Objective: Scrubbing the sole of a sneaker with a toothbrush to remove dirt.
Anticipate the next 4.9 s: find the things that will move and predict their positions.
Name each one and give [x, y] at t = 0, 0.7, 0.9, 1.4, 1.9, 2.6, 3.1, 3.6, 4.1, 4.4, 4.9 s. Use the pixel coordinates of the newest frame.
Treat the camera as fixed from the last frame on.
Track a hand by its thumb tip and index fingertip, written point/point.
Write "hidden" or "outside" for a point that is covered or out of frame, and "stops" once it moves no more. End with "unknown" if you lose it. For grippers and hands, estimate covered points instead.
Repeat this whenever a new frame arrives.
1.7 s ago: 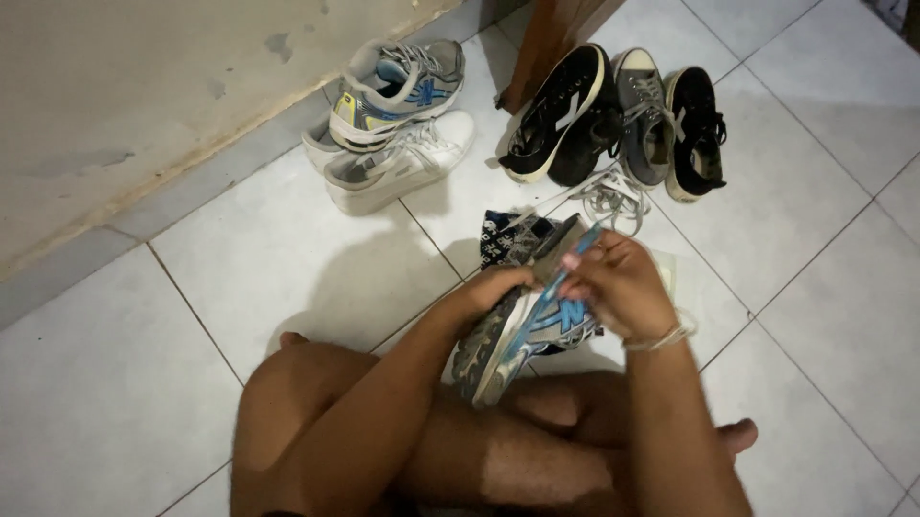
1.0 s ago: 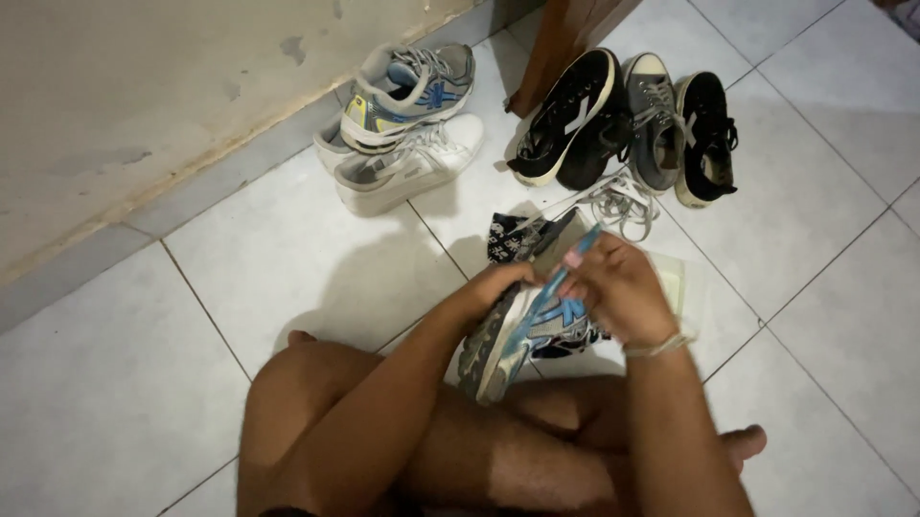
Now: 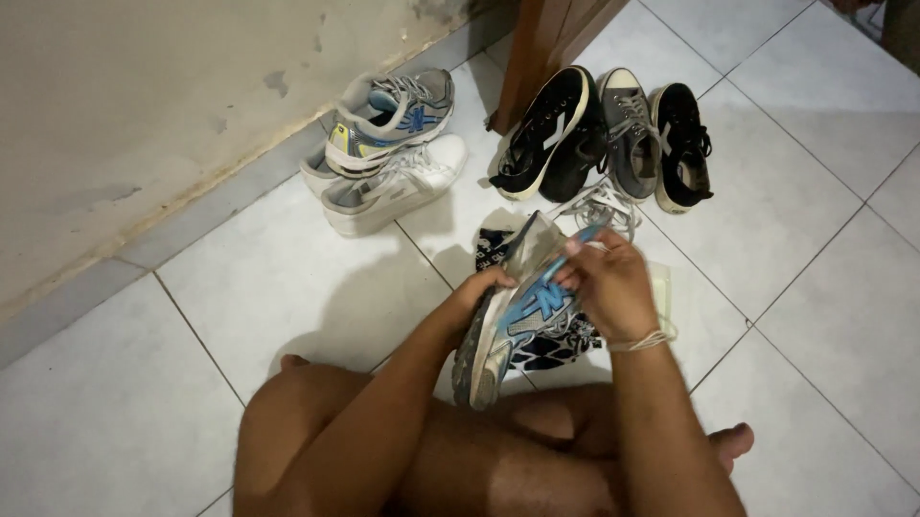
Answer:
grey and blue running sneaker: [515, 309] [528, 308] [531, 308] [532, 310] [541, 311] [517, 324] [519, 321] [504, 273] [400, 231] [398, 235] [392, 238]
blue toothbrush: [549, 274] [581, 252] [607, 243] [614, 255] [662, 234] [589, 261] [571, 262] [559, 254] [515, 300] [524, 311] [555, 316]
left hand: [511, 276]/[517, 292] [514, 264]/[526, 268] [515, 256]/[530, 268] [523, 268]/[526, 278] [532, 324]/[540, 285] [532, 310]/[518, 286] [507, 275]/[502, 255] [455, 229]/[474, 240] [338, 240]/[356, 209] [336, 255]/[357, 222] [339, 266]/[355, 234]
right hand: [569, 246]/[580, 241] [618, 229]/[632, 230] [641, 221]/[649, 223] [658, 215]/[664, 218] [696, 208]/[693, 208] [615, 231]/[624, 223] [591, 242]/[600, 235] [592, 233]/[594, 228] [549, 306]/[539, 320] [547, 315]/[532, 327] [565, 318]/[554, 325]

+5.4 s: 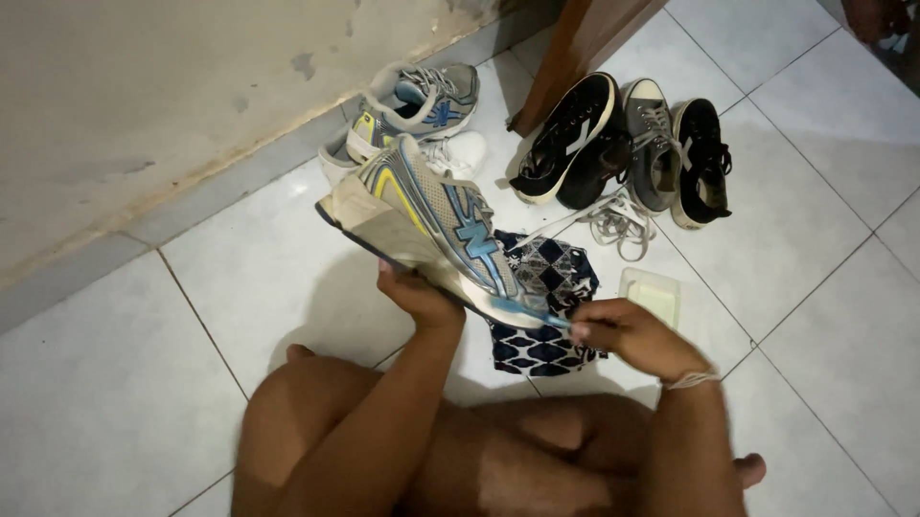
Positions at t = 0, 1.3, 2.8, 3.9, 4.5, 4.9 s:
blue toothbrush: [558, 323] [557, 321] [566, 314] [573, 318] [568, 313] [596, 310]
left hand: [371, 256]/[387, 226] [392, 257]/[411, 222] [376, 247]/[417, 225] [378, 250]/[420, 231] [382, 249]/[421, 231] [385, 253]/[425, 235]
right hand: [581, 327]/[569, 335] [583, 324]/[576, 334] [594, 324]/[580, 329] [600, 325]/[597, 333] [601, 321]/[597, 324] [615, 317]/[610, 320]

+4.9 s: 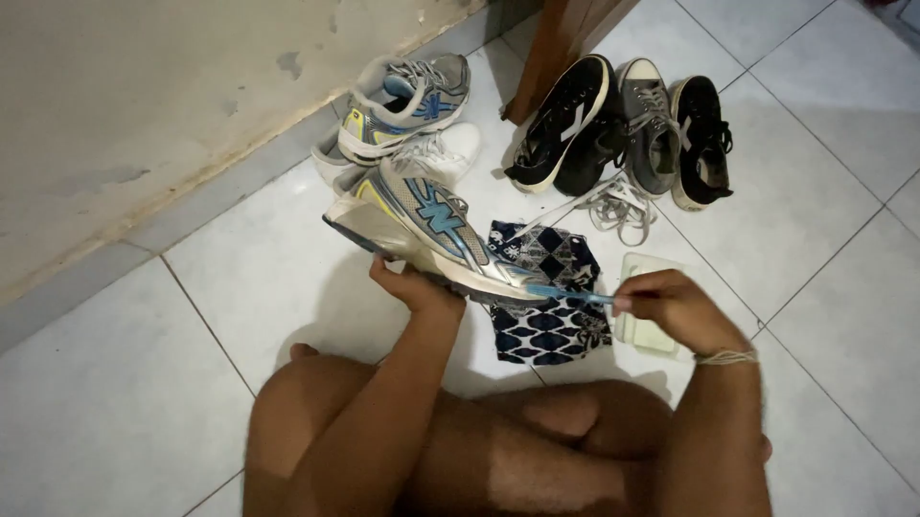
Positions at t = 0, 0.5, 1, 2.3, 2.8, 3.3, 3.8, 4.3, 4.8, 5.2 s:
grey and blue running sneaker: [425, 233] [434, 232] [427, 231] [444, 233] [435, 231] [449, 235] [455, 240] [447, 235] [427, 232] [424, 233]
blue toothbrush: [592, 297] [558, 300] [579, 299] [522, 309] [524, 304] [518, 293] [525, 313] [552, 301] [581, 307] [584, 302]
left hand: [378, 248]/[418, 229] [377, 248]/[421, 227] [374, 248]/[414, 222] [387, 254]/[415, 220] [380, 247]/[422, 212] [395, 252]/[429, 219] [400, 245]/[433, 225] [388, 240]/[426, 217] [370, 239]/[414, 213] [368, 244]/[414, 222]
right hand: [612, 304]/[607, 307] [589, 308]/[586, 312] [610, 309]/[601, 315] [554, 330]/[546, 330] [558, 324]/[553, 327] [556, 317]/[549, 319] [566, 324]/[550, 334] [590, 313]/[582, 319] [600, 312]/[597, 318] [603, 308]/[600, 313]

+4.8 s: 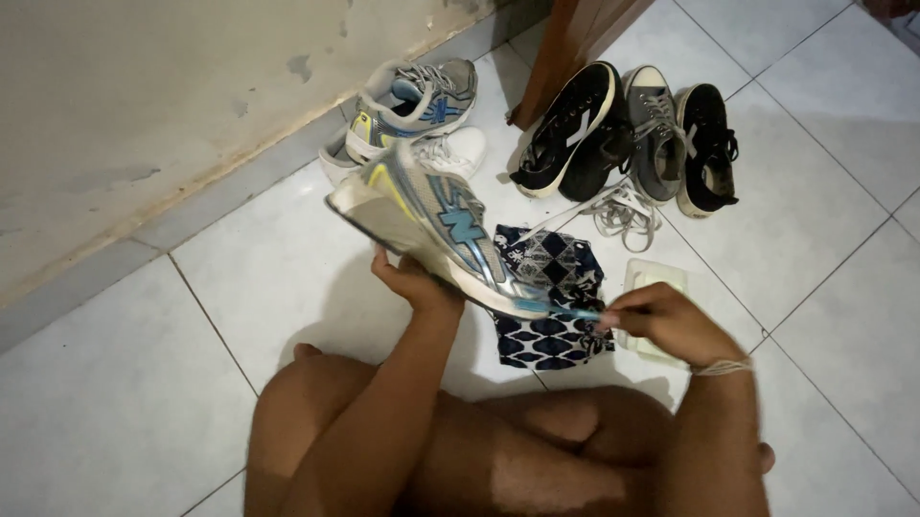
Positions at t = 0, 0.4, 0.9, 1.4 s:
blue toothbrush: [581, 313] [584, 308] [552, 306] [587, 305]
right hand: [600, 319]/[596, 325] [603, 315]/[600, 320] [580, 316]/[579, 321] [610, 317]/[607, 322]

